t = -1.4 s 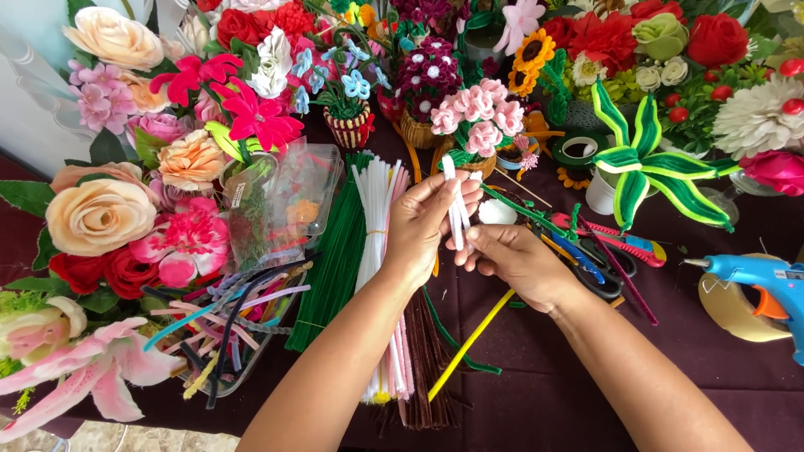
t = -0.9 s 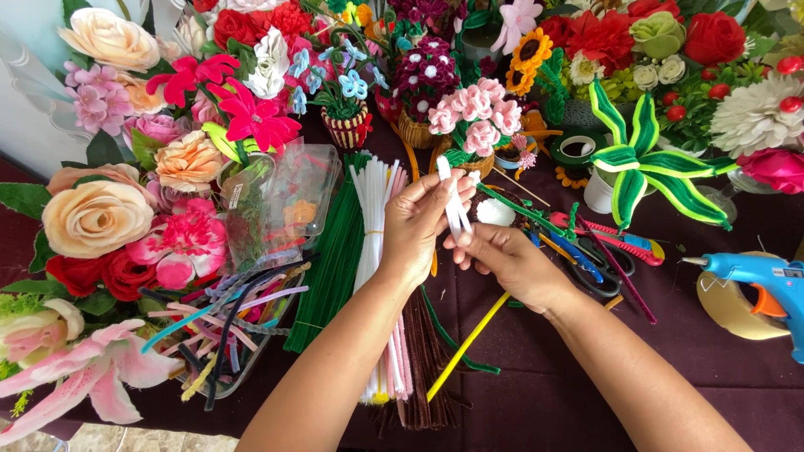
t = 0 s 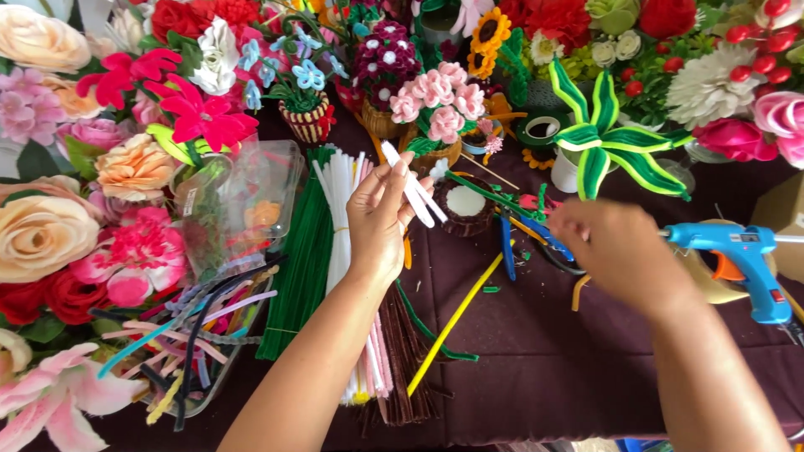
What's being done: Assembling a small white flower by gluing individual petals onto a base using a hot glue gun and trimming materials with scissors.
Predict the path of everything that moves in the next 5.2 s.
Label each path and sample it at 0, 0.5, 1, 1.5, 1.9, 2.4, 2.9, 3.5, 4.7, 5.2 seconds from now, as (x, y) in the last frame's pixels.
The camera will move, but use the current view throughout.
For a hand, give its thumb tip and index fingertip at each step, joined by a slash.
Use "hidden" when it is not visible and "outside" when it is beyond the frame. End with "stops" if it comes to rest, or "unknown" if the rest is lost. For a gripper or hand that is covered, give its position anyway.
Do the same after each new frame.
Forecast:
folded white pipe cleaner: (412, 186) (420, 190) (417, 191) (422, 197) (439, 199) (424, 199) (458, 184) (471, 173) (495, 179) (440, 192)
blue-handled cutting pliers: (518, 236) (514, 233) (563, 264) (467, 219) (476, 214) (500, 208) (550, 192) (482, 229) (487, 230) (469, 239)
left hand: (400, 167)/(409, 162) (410, 170)/(413, 156) (410, 172)/(413, 157) (425, 180)/(428, 161) (447, 192)/(444, 170) (434, 185)/(434, 169) (425, 192)/(435, 178) (432, 188)/(443, 175) (448, 196)/(457, 189) (435, 193)/(443, 190)
right hand: (565, 225)/(553, 224) (542, 235)/(545, 228) (581, 256)/(576, 254) (488, 210)/(479, 210) (466, 230)/(457, 216) (487, 221)/(468, 203) (520, 204)/(520, 189) (466, 224)/(458, 242) (472, 220)/(471, 256) (451, 238)/(453, 237)

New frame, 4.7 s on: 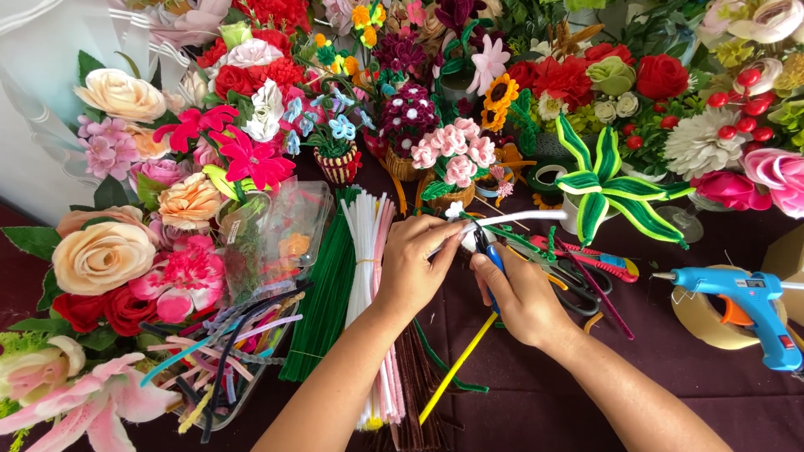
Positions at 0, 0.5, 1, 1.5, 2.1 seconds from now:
folded white pipe cleaner: (502, 218) (454, 229) (419, 222) (420, 224) (431, 233)
blue-handled cutting pliers: (490, 259) (477, 265) (468, 274) (465, 281) (462, 283)
left hand: (461, 232)/(469, 225) (449, 229)/(456, 227) (410, 203)/(411, 195) (417, 205)/(413, 198) (429, 212)/(426, 211)
right hand: (482, 254)/(481, 288) (463, 270)/(465, 270) (454, 282)/(462, 259) (450, 288)/(454, 258) (450, 290)/(452, 254)

